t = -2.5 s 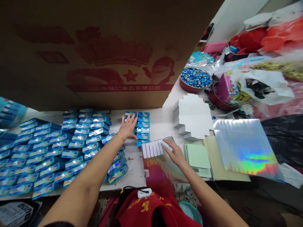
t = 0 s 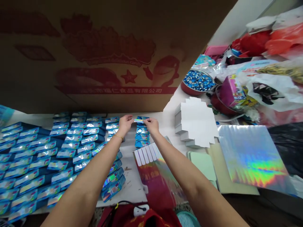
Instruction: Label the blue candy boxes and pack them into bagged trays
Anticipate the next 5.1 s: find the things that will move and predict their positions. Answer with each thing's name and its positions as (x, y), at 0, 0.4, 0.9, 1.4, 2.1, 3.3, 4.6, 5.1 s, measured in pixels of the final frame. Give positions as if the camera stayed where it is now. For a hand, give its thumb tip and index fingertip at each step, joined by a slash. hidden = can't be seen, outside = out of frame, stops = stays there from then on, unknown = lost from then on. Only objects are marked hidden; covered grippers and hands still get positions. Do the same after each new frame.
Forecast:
holographic sticker sheet: (159, 177) (159, 177) (159, 177) (163, 174) (164, 173) (150, 173) (158, 177) (157, 179)
left hand: (135, 120)/(134, 116) (136, 118)/(135, 114) (142, 128)/(141, 127) (151, 145)/(150, 145) (156, 143)/(156, 146) (135, 123)/(134, 119) (155, 145)/(154, 146) (156, 151)/(154, 155)
right hand: (144, 120)/(144, 122) (145, 118)/(145, 119) (156, 125)/(153, 122) (159, 143)/(156, 139) (164, 149)/(159, 146) (146, 122)/(145, 123) (162, 145)/(160, 143) (164, 153)/(159, 150)

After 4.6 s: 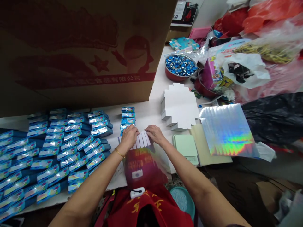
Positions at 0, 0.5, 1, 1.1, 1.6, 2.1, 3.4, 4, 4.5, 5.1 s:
holographic sticker sheet: (144, 161) (143, 162) (142, 164) (142, 162) (138, 160) (138, 160) (143, 163) (142, 165) (136, 163) (136, 163)
holographic label strip: hidden hidden (145, 134) (138, 130) (123, 123) (125, 122) (128, 120) stops
holographic label strip: hidden hidden hidden hidden hidden hidden hidden (141, 145) (125, 131) (125, 127)
left hand: (139, 133)/(138, 134) (139, 138)/(139, 142) (135, 136)/(136, 136) (131, 134)/(133, 131) (119, 123)/(118, 120) (121, 121)/(119, 118) (143, 138)/(141, 144) (137, 136)/(140, 135) (121, 131)/(119, 127) (120, 127)/(119, 123)
right hand: (147, 132)/(144, 131) (147, 139)/(142, 137) (148, 134)/(146, 136) (144, 130)/(143, 131) (129, 122)/(130, 124) (130, 120)/(130, 121) (150, 139)/(145, 137) (148, 139)/(149, 141) (131, 129)/(132, 130) (131, 126)/(131, 125)

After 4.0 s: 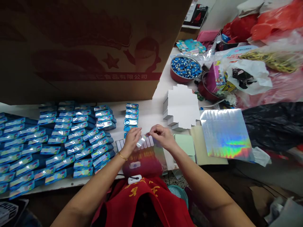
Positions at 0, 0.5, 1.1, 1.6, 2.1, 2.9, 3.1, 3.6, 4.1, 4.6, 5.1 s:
holographic label strip: (143, 139) (129, 125) (129, 122) (131, 122) stops
holographic label strip: hidden hidden hidden hidden hidden hidden hidden hidden hidden (152, 137) (127, 130)
left hand: (140, 131)/(143, 131) (125, 125)/(124, 121) (124, 121)/(123, 118) (135, 128)/(135, 124) (149, 137)/(149, 140) (149, 138)/(148, 142) (149, 139)/(148, 143) (149, 137)/(148, 141) (147, 137)/(147, 141) (142, 134)/(145, 131) (122, 130)/(121, 125)
right hand: (151, 133)/(152, 136) (135, 124)/(136, 125) (134, 122)/(134, 121) (153, 126)/(148, 122) (159, 138)/(153, 134) (158, 141)/(153, 138) (158, 140)/(155, 136) (169, 144)/(165, 144) (157, 139)/(153, 138) (161, 135)/(161, 136) (133, 129)/(133, 130)

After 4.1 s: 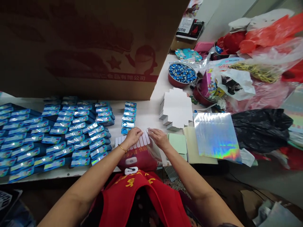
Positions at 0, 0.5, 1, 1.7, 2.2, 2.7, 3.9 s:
holographic label strip: hidden (145, 131) (124, 126) (126, 125) stops
left hand: (142, 132)/(141, 136) (137, 128)/(140, 126) (119, 125)/(118, 121) (121, 124)/(120, 122) (146, 136)/(146, 131) (151, 134)/(151, 137) (138, 138)/(138, 133)
right hand: (151, 135)/(147, 133) (153, 128)/(153, 130) (129, 125)/(129, 126) (131, 126)/(129, 124) (153, 132)/(151, 129) (157, 138)/(152, 135) (147, 134)/(147, 135)

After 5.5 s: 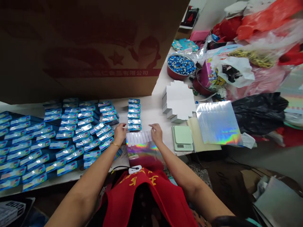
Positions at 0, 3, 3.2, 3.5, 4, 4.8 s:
left hand: (126, 127)/(127, 125) (157, 157)/(165, 153) (156, 159)/(167, 154) (158, 163)/(170, 154) (164, 154)/(168, 146) (159, 156)/(160, 149)

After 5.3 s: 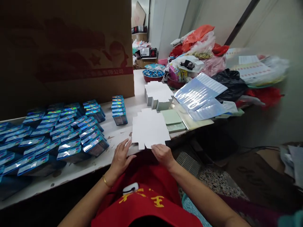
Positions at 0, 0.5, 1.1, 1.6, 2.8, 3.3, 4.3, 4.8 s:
white die-cut tray blank: (150, 128) (146, 130) (148, 129) (147, 130) (143, 125) (141, 124) (139, 126) (142, 130)
left hand: (134, 154)/(132, 140) (135, 154)/(140, 149) (139, 146)/(142, 145) (139, 143)/(138, 146) (147, 141)/(144, 143) (140, 137)/(142, 134) (146, 145)/(144, 145) (128, 136)/(127, 132)
right hand: (153, 148)/(151, 148) (150, 154)/(146, 152) (155, 151)/(150, 149) (151, 159)/(147, 148) (153, 148)/(148, 137) (152, 139)/(148, 130) (153, 144)/(149, 132) (138, 149)/(137, 150)

